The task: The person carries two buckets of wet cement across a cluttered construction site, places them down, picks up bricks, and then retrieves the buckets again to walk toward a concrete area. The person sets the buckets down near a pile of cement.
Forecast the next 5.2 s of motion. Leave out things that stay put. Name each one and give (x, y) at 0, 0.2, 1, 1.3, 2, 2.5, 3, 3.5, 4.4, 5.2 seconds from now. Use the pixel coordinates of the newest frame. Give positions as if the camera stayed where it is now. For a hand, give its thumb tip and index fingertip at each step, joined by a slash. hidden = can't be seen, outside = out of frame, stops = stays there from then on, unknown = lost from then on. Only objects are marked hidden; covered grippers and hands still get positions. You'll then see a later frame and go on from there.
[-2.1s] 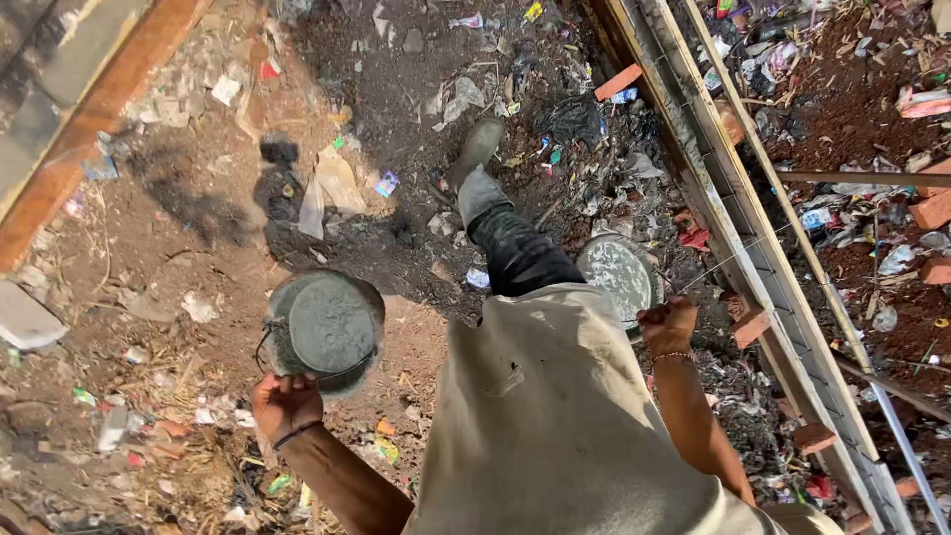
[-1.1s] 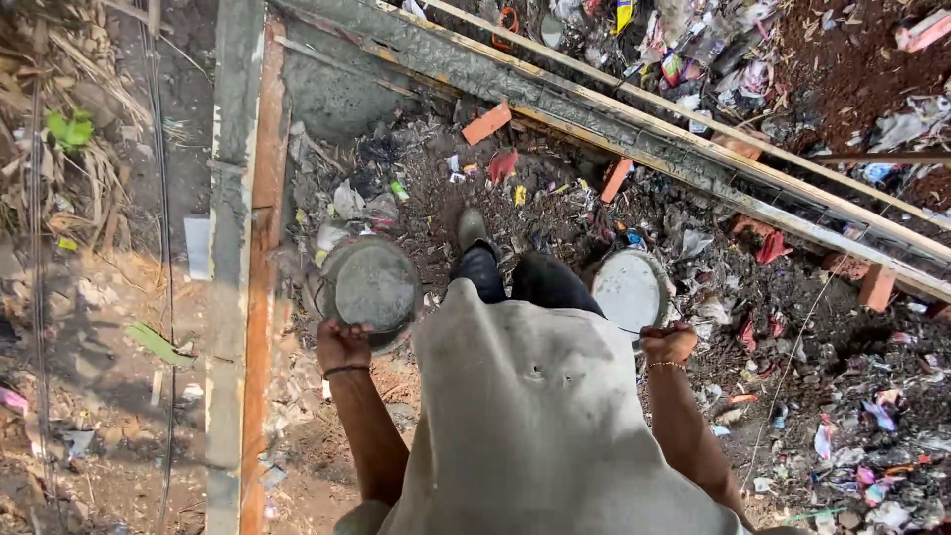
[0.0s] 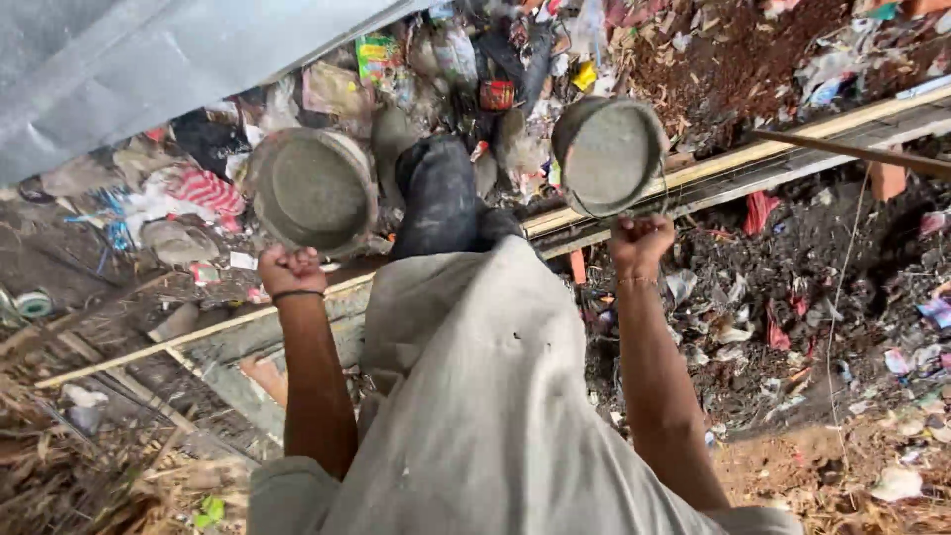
wide cement bucket with orange-tinged rim: (312, 192) (278, 105) outside outside (703, 50) (697, 81) (701, 85) (692, 78) (704, 85) (708, 91)
gray cement bucket: (609, 155) (577, 145) (479, 301) (488, 293) (612, 200) (668, 183) (665, 177) (672, 174) (622, 198) (568, 201)
left hand: (286, 256)/(287, 273) (231, 138)/(229, 160) outside outside (723, 32)/(719, 28) (716, 66)/(712, 66) (718, 64)/(718, 65) (711, 49)/(710, 48) (744, 42)/(728, 45) (734, 70)/(728, 67)
right hand: (654, 217)/(652, 229) (642, 191)/(640, 195) (500, 339)/(503, 336) (506, 331)/(503, 321) (604, 245)/(598, 248) (667, 201)/(662, 203) (671, 200)/(666, 203) (674, 193)/(671, 194) (620, 209)/(617, 207) (557, 203)/(557, 199)

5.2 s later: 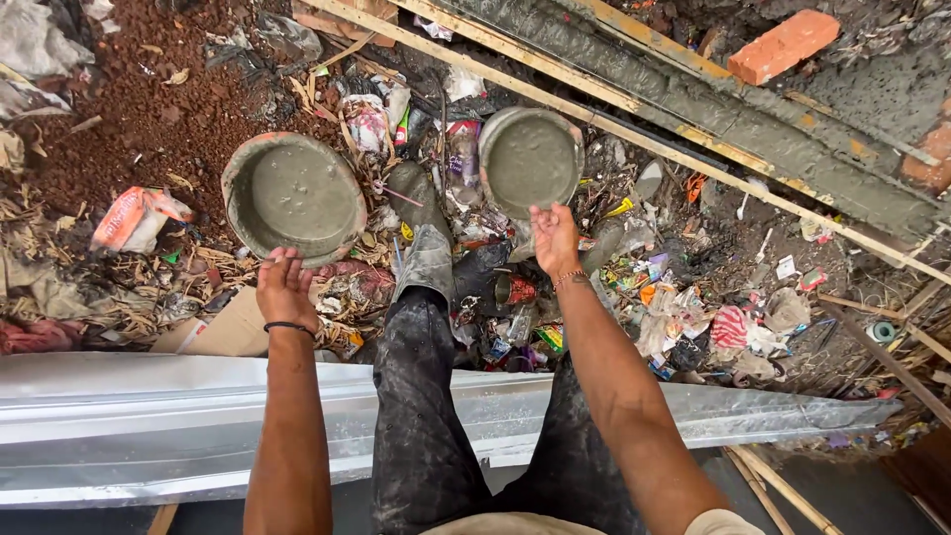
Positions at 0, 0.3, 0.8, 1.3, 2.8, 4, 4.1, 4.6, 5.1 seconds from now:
left hand: (279, 258)/(278, 249) (279, 269)/(276, 256) (290, 276)/(285, 266) (315, 276)/(314, 266) outside outside outside outside outside
right hand: (555, 202)/(556, 218) (566, 195)/(560, 209) (579, 179)/(576, 195) (580, 177)/(567, 186) (685, 411)/(676, 392) (194, 355)/(227, 338) (126, 376)/(168, 360) outside outside

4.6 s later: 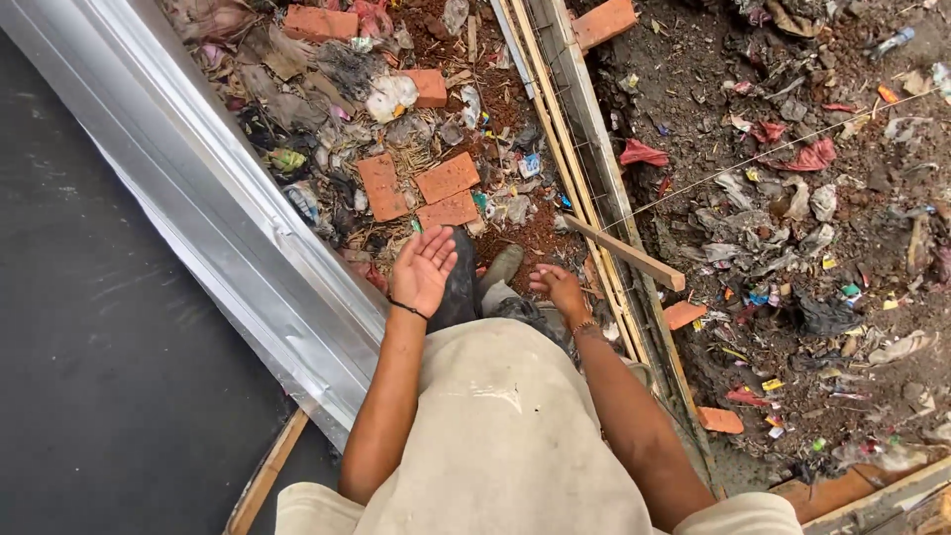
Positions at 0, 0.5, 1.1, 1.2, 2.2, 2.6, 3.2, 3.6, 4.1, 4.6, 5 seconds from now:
left hand: (413, 239)/(434, 233) (339, 211)/(346, 217) (412, 185)/(414, 199) (415, 178)/(409, 200) outside (563, 28)/(548, 35) (517, 43)/(517, 10) (519, 38)/(541, 9) (505, 67)/(509, 62) (519, 41)/(511, 19) outside
right hand: (545, 272)/(537, 267) (526, 259)/(518, 257) (521, 328)/(515, 323) (556, 347)/(536, 347) (484, 210)/(481, 209) (414, 258)/(405, 257) (431, 166)/(425, 191) (436, 166)/(429, 207) (436, 172)/(427, 207) (453, 179)/(452, 213) (469, 186)/(469, 219)

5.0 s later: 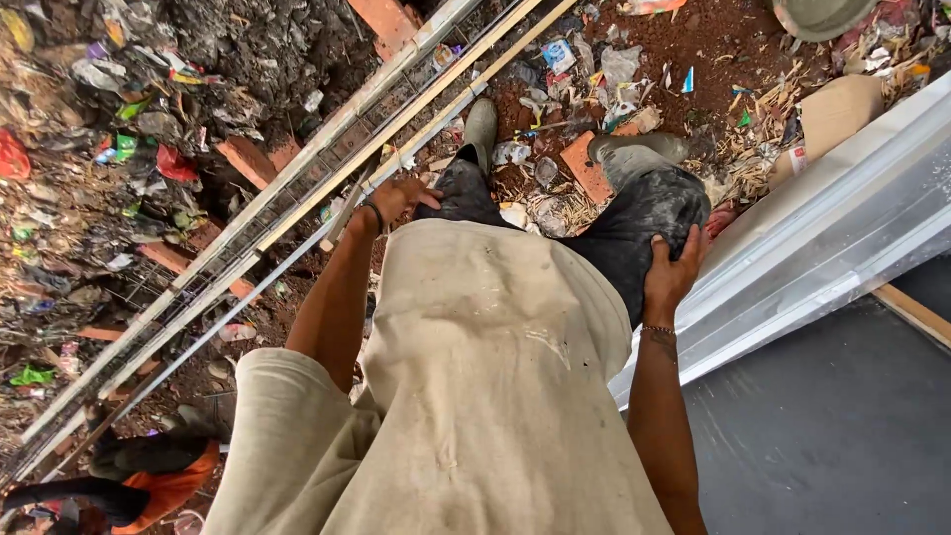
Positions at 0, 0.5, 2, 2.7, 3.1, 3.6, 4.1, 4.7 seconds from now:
left hand: (428, 180)/(438, 202) (439, 186)/(438, 213) (488, 24)/(473, 42) outside outside outside (534, 126)/(549, 109) (553, 171)/(578, 145)
right hand: (659, 238)/(695, 226) (650, 241)/(683, 228) (617, 215)/(611, 216) (602, 37)/(595, 41) (484, 85)/(505, 103) (491, 110)/(517, 133) (572, 178)/(575, 191) (585, 204)/(582, 205)

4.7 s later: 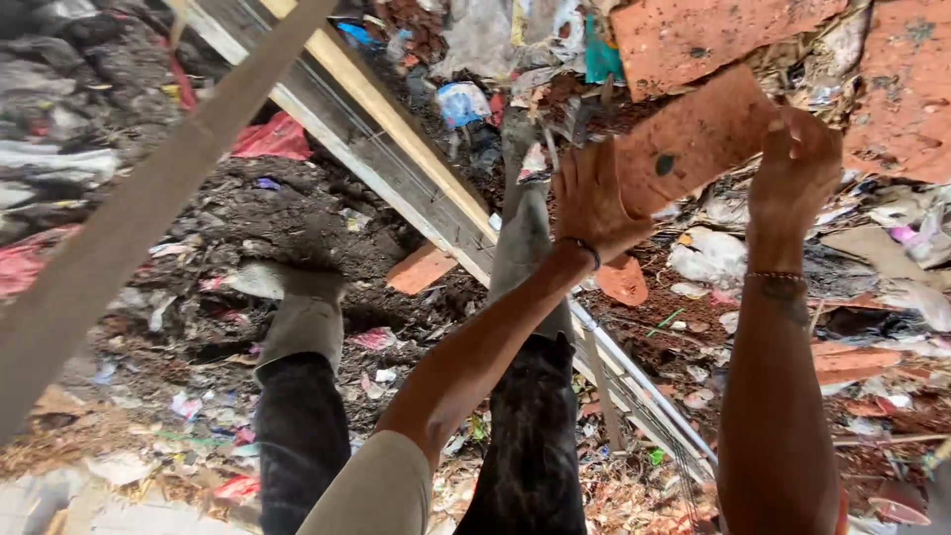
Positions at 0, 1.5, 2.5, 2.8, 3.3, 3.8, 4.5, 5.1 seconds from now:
red brick with a dark spot: (692, 140) (282, 151) hidden hidden hidden hidden (325, 78) (325, 78)
left hand: (638, 221)/(607, 148) (279, 303)/(294, 284) (259, 317)/(267, 297) (258, 315)/(278, 300) (255, 312)/(278, 298) (263, 310)/(281, 296) (294, 272)/(294, 255) (295, 303)/(290, 288)
right hand: (768, 120)/(770, 116) (297, 177)/(298, 146) unknown

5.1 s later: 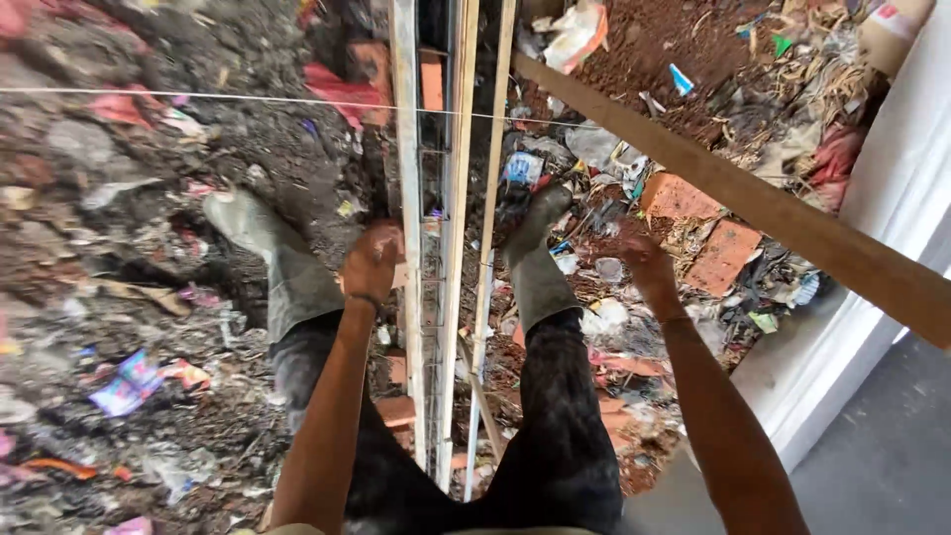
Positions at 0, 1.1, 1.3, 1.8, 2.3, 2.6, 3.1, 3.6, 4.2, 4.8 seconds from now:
speckled red brick: (682, 198) (682, 198) (682, 198) (686, 201) (691, 200) (710, 203) (703, 217) (606, 235) (449, 137) (430, 162)
left hand: (394, 245)/(383, 231) (361, 359)/(352, 345) (364, 363)/(353, 348) (361, 358)/(348, 349) (370, 357)/(356, 345) (364, 354)/(353, 342) (350, 339)/(338, 322) (336, 351)/(320, 332) (377, 280)/(364, 266) (387, 265)/(376, 252)
right hand: (623, 249)/(626, 242) (669, 212)/(701, 204) (672, 209)/(709, 207) (687, 206)/(706, 208) (684, 204)/(708, 201) (696, 210)/(704, 208) (673, 225)/(692, 229) (590, 239)/(610, 239) (466, 162)/(486, 152) (443, 181)/(468, 179)

